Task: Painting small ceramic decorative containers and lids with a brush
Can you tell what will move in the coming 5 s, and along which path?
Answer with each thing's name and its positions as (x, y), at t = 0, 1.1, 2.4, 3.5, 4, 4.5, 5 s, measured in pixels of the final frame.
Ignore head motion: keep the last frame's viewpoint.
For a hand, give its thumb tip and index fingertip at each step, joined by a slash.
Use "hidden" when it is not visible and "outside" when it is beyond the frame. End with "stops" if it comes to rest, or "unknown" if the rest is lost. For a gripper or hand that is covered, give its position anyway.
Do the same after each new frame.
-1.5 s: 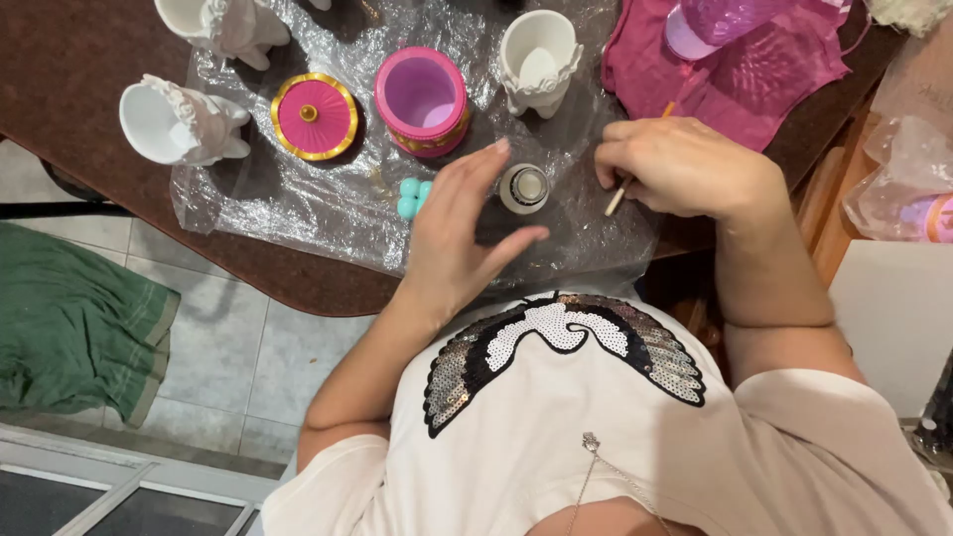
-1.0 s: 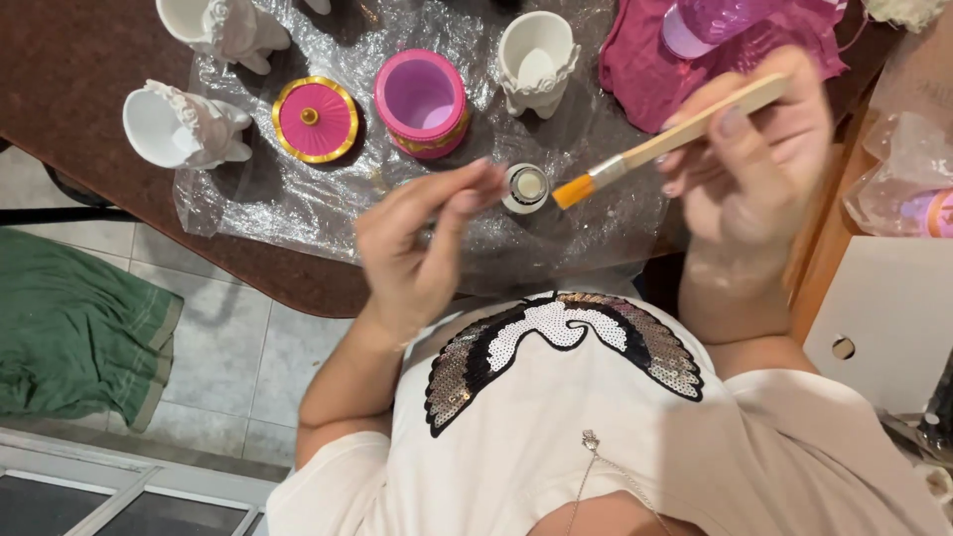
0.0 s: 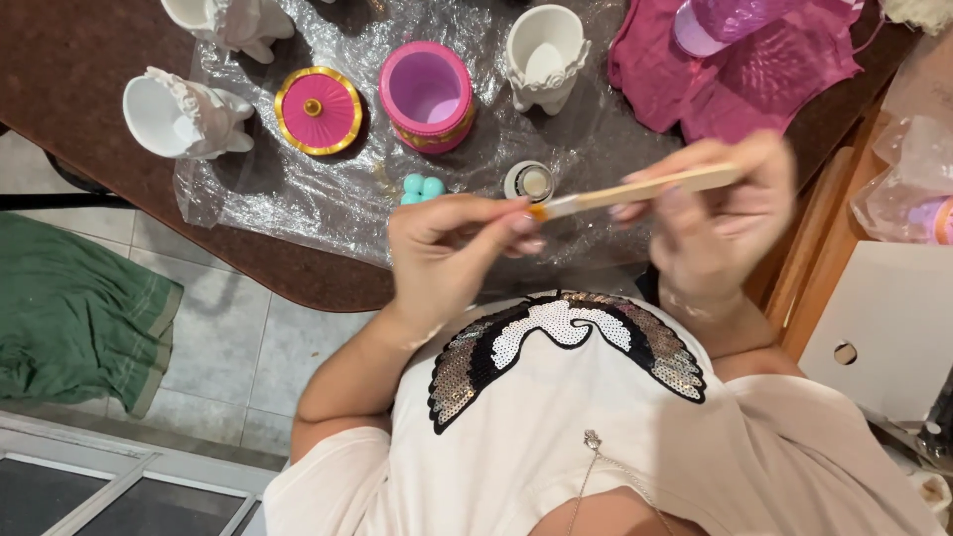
pink ceramic jar with gold trim: (427, 97) (421, 130) (439, 109) (431, 102) (437, 111) (437, 111) (457, 123)
wooden-handled flat paintbrush: (628, 192) (620, 172) (622, 177) (578, 173) (610, 145) (621, 155) (627, 137)
left hand: (526, 219)/(528, 207) (467, 152)/(378, 76) (472, 145)/(413, 63) (549, 224)/(494, 140) (460, 177)/(404, 45) (469, 163)/(429, 70) (496, 168)/(447, 66)
right hand: (673, 183)/(705, 181) (636, 162)/(636, 150) (647, 170)/(652, 163) (574, 176)/(575, 161) (631, 126)/(635, 114) (640, 142)/(650, 128) (665, 112)/(658, 118)

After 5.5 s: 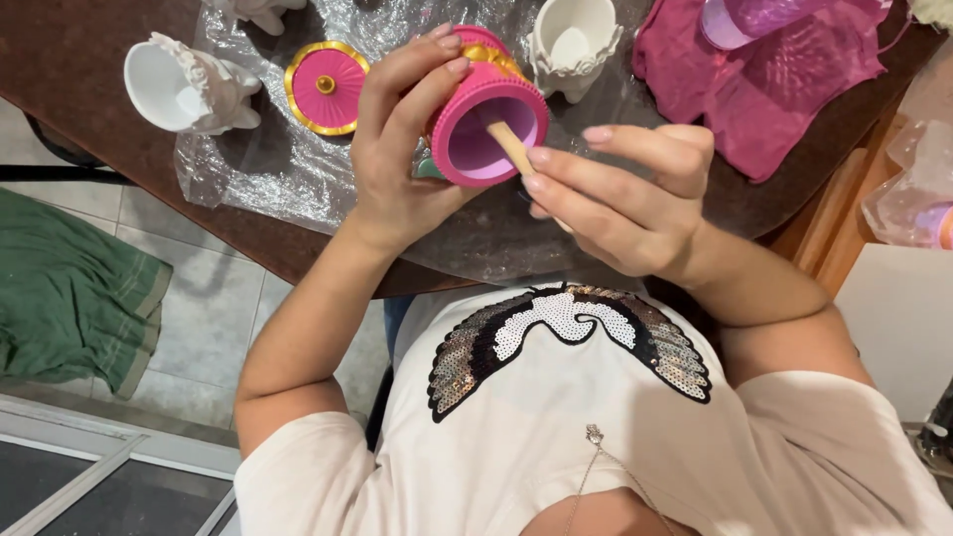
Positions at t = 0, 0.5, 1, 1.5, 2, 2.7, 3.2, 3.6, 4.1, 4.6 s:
pink ceramic jar with gold trim: (487, 110) (484, 114) (484, 115) (491, 114) (485, 106) (478, 109) (467, 103) (470, 106) (476, 111) (487, 115)
wooden-handled flat paintbrush: (518, 155) (487, 160) (491, 169) (506, 143) (512, 135) (505, 166) (667, 153) (609, 166) (623, 165) (653, 127)
left hand: (510, 155)/(462, 65) (497, 154)/(452, 72) (502, 159)/(452, 71) (509, 156)/(458, 72) (506, 148)/(447, 65) (501, 152)/(444, 80) (495, 116)/(431, 60) (497, 117)/(435, 62) (502, 146)/(439, 60) (515, 145)/(451, 69)
right hand: (542, 195)/(526, 179) (508, 200)/(489, 173) (525, 208)/(497, 183) (527, 184)/(508, 160) (520, 176)/(515, 159) (521, 184)/(511, 174) (702, 133)/(683, 133) (619, 158)/(617, 156) (637, 160)/(635, 158) (700, 90)/(689, 100)

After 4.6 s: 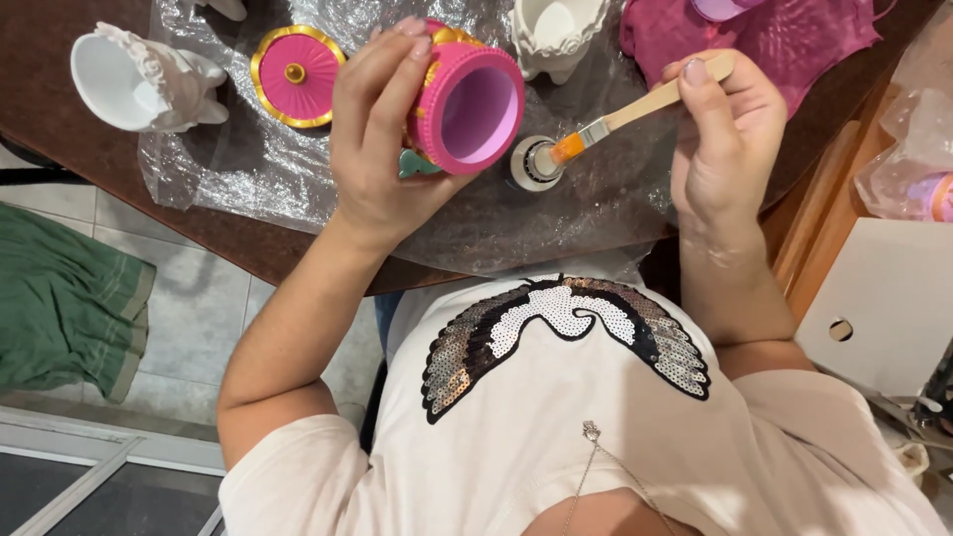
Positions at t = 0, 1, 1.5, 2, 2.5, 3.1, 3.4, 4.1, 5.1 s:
pink ceramic jar with gold trim: (463, 101) (470, 122) (486, 169) (508, 217) (536, 246) (527, 238) (527, 223) (523, 205) (517, 213)
wooden-handled flat paintbrush: (640, 107) (551, 112) (509, 192) (549, 209) (549, 275) (673, 200) (729, 157) (668, 144) (565, 245)
left hand: (495, 132)/(422, 51) (505, 151)/(424, 63) (541, 215)/(441, 112) (556, 279)/(471, 156) (567, 319)/(501, 181) (564, 306)/(490, 173) (564, 264)/(483, 156) (564, 258)/(482, 141) (519, 292)/(497, 154)
right hand: (688, 66)/(677, 77) (556, 95)/(565, 81) (508, 224)/(515, 190) (551, 267)/(555, 217) (576, 349)/(562, 316) (810, 224)/(773, 196) (776, 165)/(731, 128) (623, 156)/(602, 137) (644, 290)/(555, 257)

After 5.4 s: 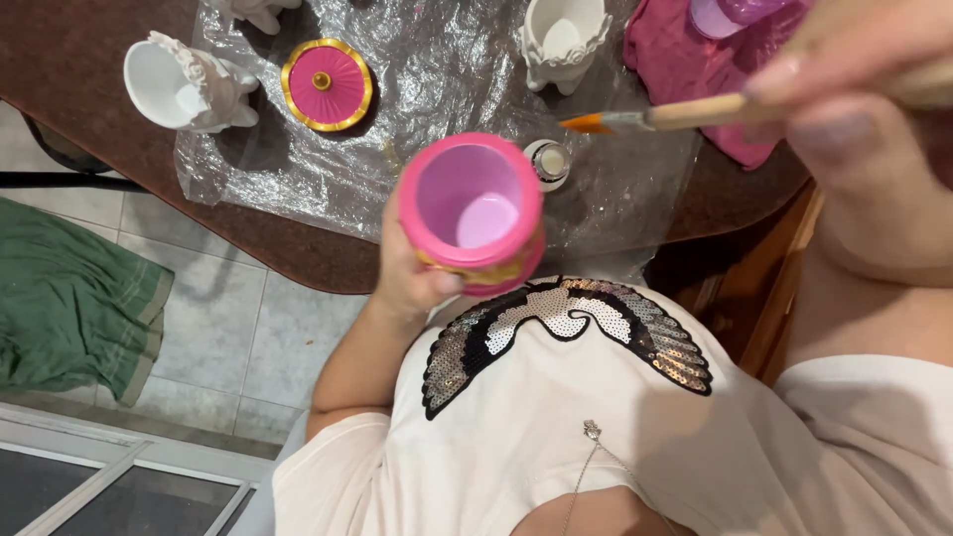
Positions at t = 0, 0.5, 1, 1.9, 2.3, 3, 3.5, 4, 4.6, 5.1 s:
pink ceramic jar with gold trim: (472, 211) (425, 221) (431, 196) (471, 184) (470, 175) (471, 171) (465, 172) (465, 171) (469, 173) (476, 178)
wooden-handled flat paintbrush: (730, 109) (599, 126) (608, 125) (522, 184) (509, 154) (569, 154) (641, 154) (591, 198) (600, 190) (676, 163)
left hand: (460, 277)/(457, 151) (392, 290)/(433, 160) (399, 263)/(438, 132) (437, 236)/(447, 146) (444, 229)/(445, 145) (471, 236)/(412, 140) (467, 234)/(406, 141) (464, 233)/(410, 139) (471, 234)/(408, 138) (460, 237)/(433, 137)
right hand: (647, 160)/(617, 162) (582, 128)/(586, 123) (602, 118)/(598, 113) (550, 216)/(510, 185) (522, 185)/(509, 161) (562, 159)/(549, 137) (662, 209)/(641, 171) (630, 241)/(606, 207) (628, 237)/(614, 200) (735, 229)/(701, 176)

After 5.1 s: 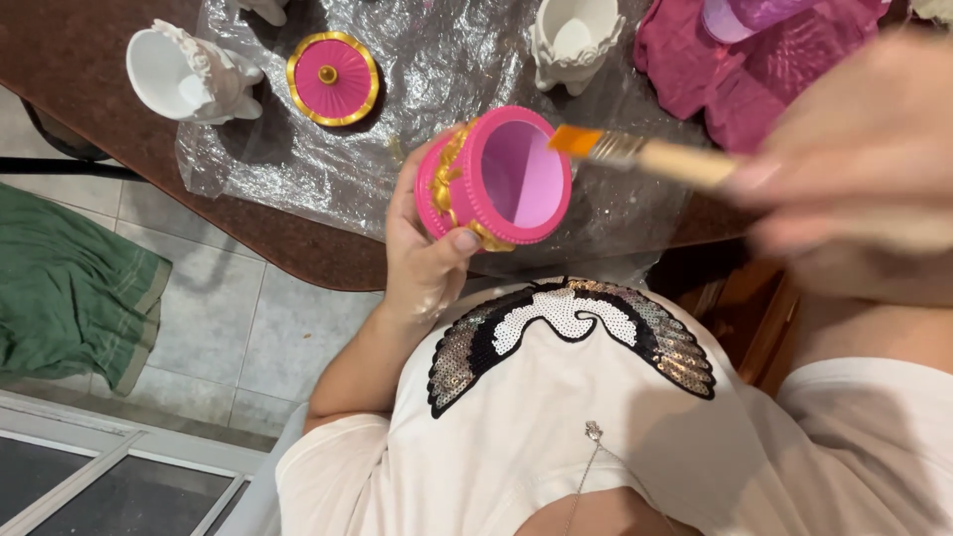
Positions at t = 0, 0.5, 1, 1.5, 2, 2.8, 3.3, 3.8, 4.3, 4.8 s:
pink ceramic jar with gold trim: (493, 177) (485, 170) (490, 169) (489, 170) (483, 172) (485, 174) (493, 177) (498, 182) (498, 184) (469, 178)
wooden-handled flat paintbrush: (700, 170) (617, 82) (662, 82) (690, 99) (638, 153) (624, 157) (585, 202) (533, 194) (607, 180) (609, 168)
left hand: (476, 236)/(451, 134) (453, 225)/(451, 137) (460, 224)/(447, 134) (463, 227)/(447, 133) (458, 229)/(441, 136) (499, 238)/(420, 142) (482, 243)/(442, 138) (470, 241)/(458, 138) (459, 240)/(462, 141) (426, 230)/(416, 127)
right hand: (756, 238)/(725, 183) (667, 37)/(638, 56) (696, 39)/(670, 57) (731, 95)/(695, 50) (676, 146)/(662, 153) (655, 197)/(631, 166) (623, 271)/(590, 227) (548, 229)/(534, 211) (667, 251)/(613, 204) (631, 179)/(616, 161)

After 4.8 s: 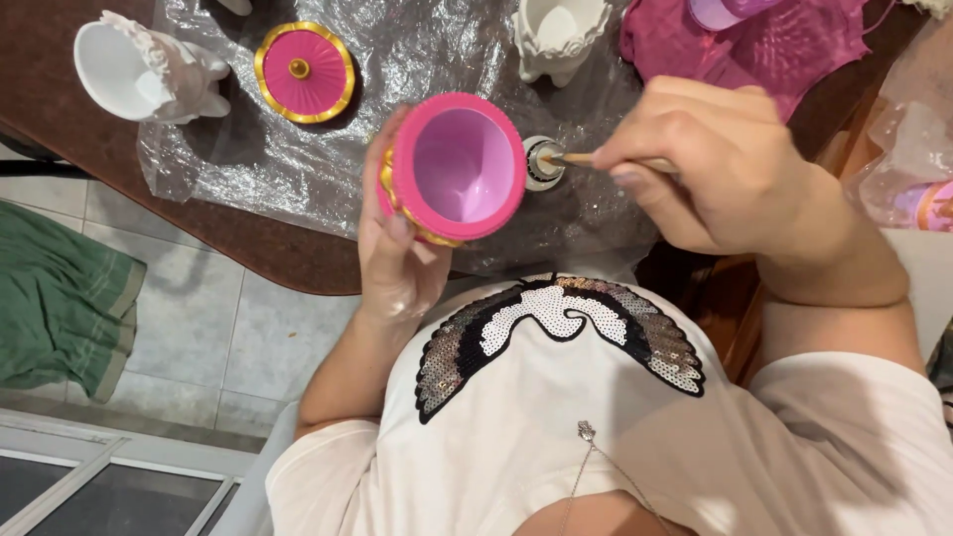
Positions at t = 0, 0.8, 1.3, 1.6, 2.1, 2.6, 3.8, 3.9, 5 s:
pink ceramic jar with gold trim: (453, 170) (439, 173) (441, 177) (442, 169) (457, 176) (485, 222) (492, 231) (488, 222) (472, 186)
wooden-handled flat paintbrush: (599, 159) (586, 157) (606, 143) (637, 88) (683, 33) (509, 223) (531, 244) (598, 251) (582, 153)
left hand: (409, 226)/(397, 117) (413, 256)/(417, 153) (413, 262)/(418, 152) (415, 248)/(409, 150) (428, 244)/(422, 144) (445, 290)/(477, 163) (439, 309)/(476, 153) (439, 306)/(469, 153) (460, 270)/(420, 139)
right hand: (621, 170)/(605, 152) (599, 168)/(588, 155) (648, 134)/(624, 127) (677, 27)/(656, 47) outside (539, 288)/(520, 240) (560, 296)/(550, 269) (642, 328)/(618, 283) (631, 201)/(588, 171)

